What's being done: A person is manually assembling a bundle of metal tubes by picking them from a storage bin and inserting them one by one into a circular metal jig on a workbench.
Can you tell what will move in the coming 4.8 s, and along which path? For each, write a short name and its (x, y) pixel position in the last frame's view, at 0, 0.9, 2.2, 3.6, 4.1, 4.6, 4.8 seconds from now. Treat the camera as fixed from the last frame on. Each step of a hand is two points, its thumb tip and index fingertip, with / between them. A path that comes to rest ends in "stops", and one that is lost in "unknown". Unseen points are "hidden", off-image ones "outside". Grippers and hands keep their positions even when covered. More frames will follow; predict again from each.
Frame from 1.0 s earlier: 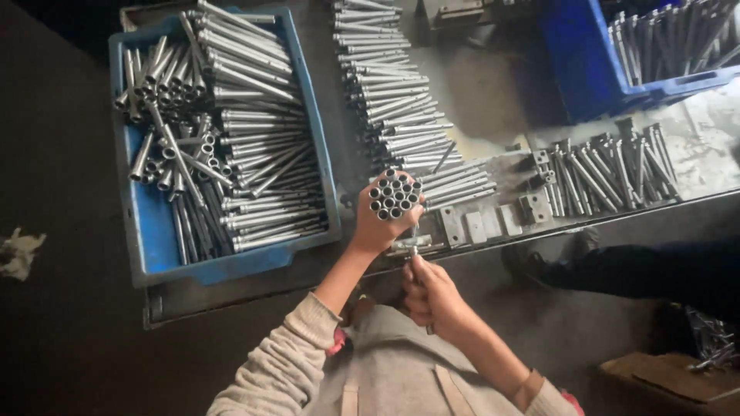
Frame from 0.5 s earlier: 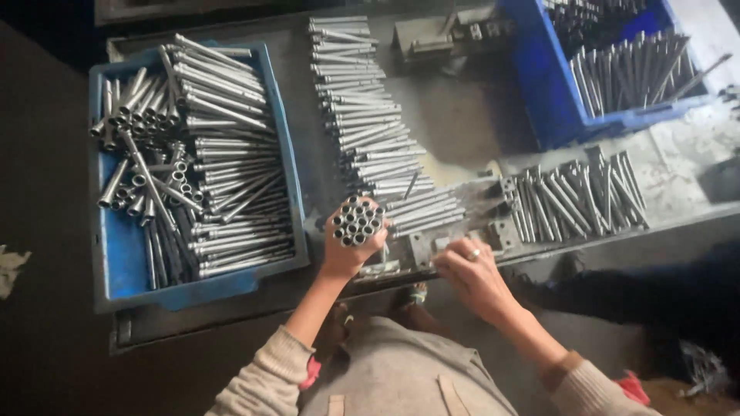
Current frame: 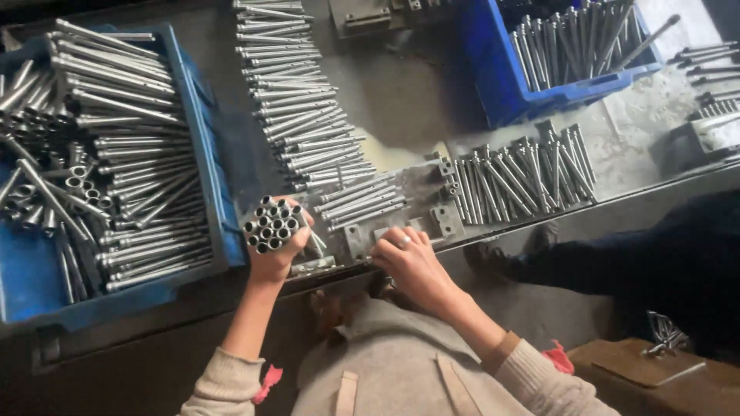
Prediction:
shiny metal tube: (404, 248) (397, 251) (352, 204) hidden hidden hidden hidden
shiny metal tube: hidden hidden hidden (321, 319) (397, 239) (438, 265) (517, 182)
left hand: (314, 224)/(305, 211) (313, 226)/(302, 211) (312, 229)/(301, 212) (301, 240)/(287, 220) (306, 239)/(293, 217) (309, 241)/(296, 226) (312, 239)/(310, 234)
right hand: (375, 262)/(379, 259) (372, 260)/(374, 258) (337, 214)/(330, 210) (311, 316)/(303, 300) (367, 245)/(371, 242) (403, 270)/(414, 271) (493, 188)/(518, 158)

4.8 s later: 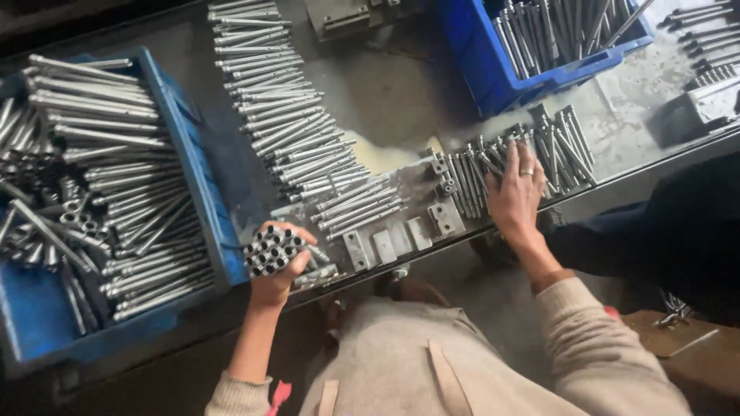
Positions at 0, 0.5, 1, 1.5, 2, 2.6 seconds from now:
bundle of metal tubes: (274, 251) (258, 247) (273, 251) (271, 248) (273, 248) (271, 256)
shiny metal tube: hidden (324, 238) (319, 309) (309, 343) (401, 249) (402, 251)
left hand: (310, 247)/(307, 243) (297, 245)/(285, 229) (304, 259)/(289, 238) (304, 244)/(291, 239) (309, 247)/(292, 233) (316, 250)/(297, 235)
right hand: (489, 177)/(512, 144) (322, 250)/(312, 240) (318, 301)/(310, 323) (301, 338)/(293, 332) (369, 267)/(373, 262) (373, 264)/(378, 262)

